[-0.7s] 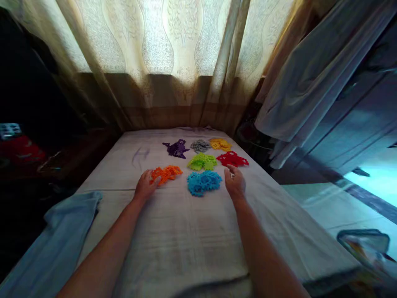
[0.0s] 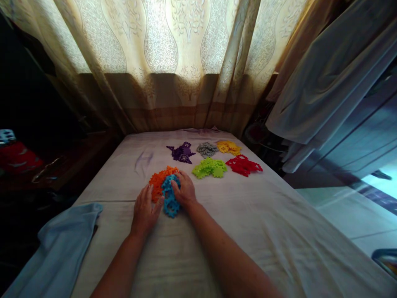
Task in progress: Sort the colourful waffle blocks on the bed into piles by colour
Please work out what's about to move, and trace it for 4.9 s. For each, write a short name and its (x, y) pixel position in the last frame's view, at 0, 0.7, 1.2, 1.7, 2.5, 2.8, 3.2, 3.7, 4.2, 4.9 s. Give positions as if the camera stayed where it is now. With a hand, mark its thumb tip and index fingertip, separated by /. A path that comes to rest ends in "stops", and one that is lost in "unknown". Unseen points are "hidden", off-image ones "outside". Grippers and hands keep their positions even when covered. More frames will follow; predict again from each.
blue waffle block pile: (171, 195) (174, 190) (174, 190) (174, 190) (174, 190) (174, 190) (174, 190) (174, 190) (155, 206) (152, 195)
lime green waffle block pile: (210, 169) (209, 169) (187, 171) (187, 171) (187, 171) (187, 171) (187, 171) (182, 170) (150, 177) (144, 166)
red waffle block pile: (244, 166) (228, 162) (203, 171) (203, 171) (203, 171) (203, 171) (203, 171) (199, 183) (164, 198) (172, 189)
yellow waffle block pile: (228, 147) (228, 147) (222, 144) (213, 148) (186, 163) (175, 162) (155, 160) stops
grey waffle block pile: (207, 149) (207, 149) (207, 149) (201, 150) (190, 151) (174, 153) (143, 158) stops
purple waffle block pile: (181, 152) (181, 152) (181, 152) (181, 152) (181, 152) (175, 149) (167, 147) stops
left hand: (160, 197)/(152, 185) (166, 199)/(158, 186) (160, 184)/(158, 177) (160, 185)/(158, 179) (160, 185)/(157, 177) (161, 184)/(157, 177) (162, 183)/(156, 175) (162, 182)/(152, 172) unknown
right hand: (173, 180)/(174, 173) (228, 161)/(227, 159) (223, 141)/(224, 139) (216, 148)/(217, 146) (204, 143)/(207, 145) (184, 151)/(186, 151) (209, 150)/(211, 148) (195, 164)/(196, 163) (154, 164)/(157, 158) (161, 175)/(160, 160)

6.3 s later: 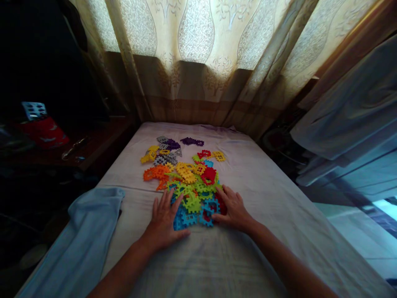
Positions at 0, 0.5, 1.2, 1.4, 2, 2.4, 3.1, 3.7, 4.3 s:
orange waffle block pile: (158, 174) (160, 171) (163, 167) (159, 176) stops
blue waffle block pile: (195, 215) (178, 184) (178, 194) (181, 195) (174, 196) stops
lime green waffle block pile: (194, 195) (183, 166) (184, 172) stops
red waffle block pile: (217, 203) (204, 188) (205, 193) (205, 186) (202, 183) stops
light blue cloth: (84, 238) (84, 238) (84, 238) (84, 238) (84, 238) (84, 238) (71, 241) (70, 247) (75, 259)
blue square frame block: hidden (191, 181) (191, 181) (202, 197) (192, 187) stops
left hand: (186, 227)/(181, 194) (163, 174)/(162, 167) (173, 191)/(164, 174) (180, 206)/(173, 184) (166, 211)/(164, 197) (144, 218)/(144, 205) (110, 230)/(113, 221) (124, 228)/(123, 218) (175, 196)/(170, 190)
right hand: (210, 212)/(213, 186) (200, 161)/(198, 153) (209, 173)/(210, 167) (207, 190)/(211, 179) (206, 194)/(206, 185) (212, 200)/(211, 191) (211, 201)/(208, 193) (211, 204)/(206, 198) (203, 196)/(201, 190)

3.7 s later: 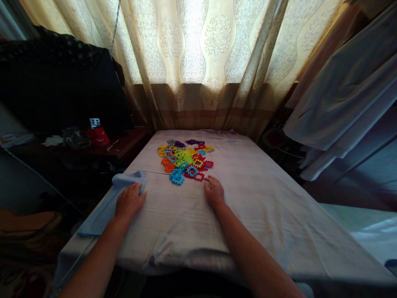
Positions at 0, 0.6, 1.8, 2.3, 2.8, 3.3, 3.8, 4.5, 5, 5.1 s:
blue waffle block pile: (177, 175) (179, 175) (180, 172) (184, 166) (184, 166) (184, 166) (184, 166) hidden hidden hidden
blue square frame block: (192, 171) (192, 171) (227, 170) (225, 166) hidden hidden hidden hidden hidden hidden
blue square frame block: hidden hidden hidden (189, 178) (223, 165) (227, 171) (227, 170) (227, 170) hidden hidden
blue waffle block: hidden hidden hidden hidden hidden hidden hidden (184, 168) (228, 167) (228, 169)
left hand: (144, 191)/(143, 186) (179, 176)/(175, 173) (176, 172)/(175, 173) (185, 174)/(185, 176) (182, 175)/(183, 176) (180, 177)/(180, 175) (181, 181)/(180, 176) (179, 183)/(177, 172) (176, 182)/(174, 172) (176, 181)/(174, 172)
right hand: (206, 183)/(202, 179) (199, 177)/(198, 173) (227, 173)/(230, 171) (198, 176)/(197, 175) (227, 165)/(226, 169) (235, 169)/(235, 170) (232, 169)/(232, 168) (190, 170)/(187, 169) (233, 168)/(232, 166) (235, 170)/(233, 168)

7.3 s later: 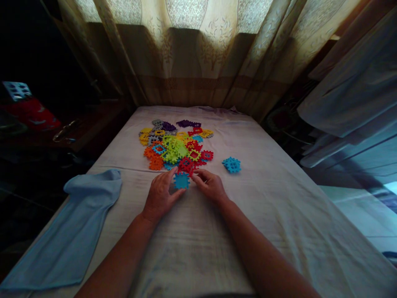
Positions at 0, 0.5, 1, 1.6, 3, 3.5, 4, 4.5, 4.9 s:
red waffle block pile: (194, 160) (194, 160) (194, 160) (194, 160) (186, 170) (185, 177) stops
solid blue waffle block: (182, 180) (216, 164) (233, 163) hidden hidden (234, 158) stops
small blue frame block: hidden hidden hidden hidden (215, 149) (222, 152) (222, 152) (222, 152) hidden
blue waffle block: hidden hidden hidden hidden hidden hidden (179, 169) (175, 169) (197, 163)
left hand: (182, 188)/(177, 168) (179, 186)/(176, 168) (172, 182)/(172, 169) (167, 178)/(167, 167) (173, 182)/(173, 171) (174, 182)/(175, 174) (172, 179)/(172, 183) (173, 180)/(172, 179) (173, 180)/(173, 179)
right hand: (193, 176)/(192, 174) (222, 163)/(220, 160) (232, 163)/(236, 155) (218, 159)/(216, 151) (217, 155)/(217, 152) (202, 158)/(200, 155) (192, 165)/(197, 169) (177, 174)/(180, 171) (200, 165)/(201, 165)

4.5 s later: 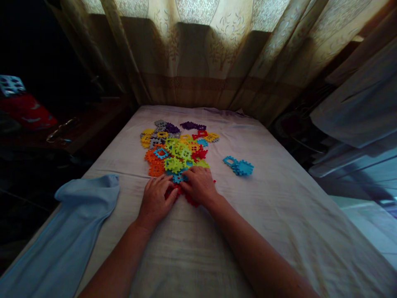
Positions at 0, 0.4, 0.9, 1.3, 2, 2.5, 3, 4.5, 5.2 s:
blue waffle block: (178, 177) (203, 171) (231, 161) (230, 162) (230, 162) hidden hidden hidden hidden
solid blue waffle block: hidden hidden hidden hidden (189, 168) (211, 160) hidden (229, 160) hidden
blue waffle block: hidden hidden hidden hidden hidden (174, 175) hidden (193, 169) (230, 160)
left hand: (176, 189)/(175, 188) (176, 190)/(175, 188) (176, 190)/(176, 183) (177, 190)/(177, 183) (176, 189)/(176, 183) (173, 180)/(173, 170) (174, 173)/(175, 168) (164, 182)/(165, 173) (164, 182)/(165, 172)
right hand: (180, 182)/(183, 178) (206, 173)/(206, 173) (229, 160)/(227, 158) (190, 172)/(188, 168) (191, 172)/(191, 167) (212, 166)/(214, 158) (216, 156)/(215, 154) (196, 173)/(199, 168) (199, 158)/(195, 154)

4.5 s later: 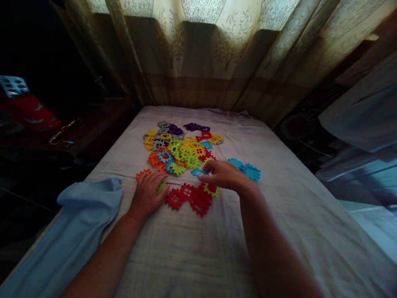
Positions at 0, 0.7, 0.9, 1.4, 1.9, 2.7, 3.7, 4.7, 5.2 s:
blue waffle block: (198, 173) (236, 164) (236, 164) (236, 164) (236, 164) hidden hidden hidden hidden
blue window waffle block: hidden (170, 168) (170, 168) (173, 171) (174, 170) (229, 150) (237, 163) hidden hidden
blue square frame block: (165, 156) (165, 156) (165, 156) (165, 156) (165, 156) (165, 156) (169, 153) (234, 161) (234, 161)
left hand: (168, 185)/(168, 176) (168, 186)/(169, 175) (168, 185)/(169, 176) (164, 182)/(166, 175) (162, 179)/(163, 174) (162, 179)/(163, 174) (170, 161)/(171, 157) (221, 177)/(214, 163) (191, 159)/(188, 152)
right hand: (201, 177)/(204, 172) (204, 162)/(200, 157) (183, 170)/(175, 162) (174, 175)/(176, 168) (178, 170)/(177, 168) (235, 148)/(232, 149) unknown

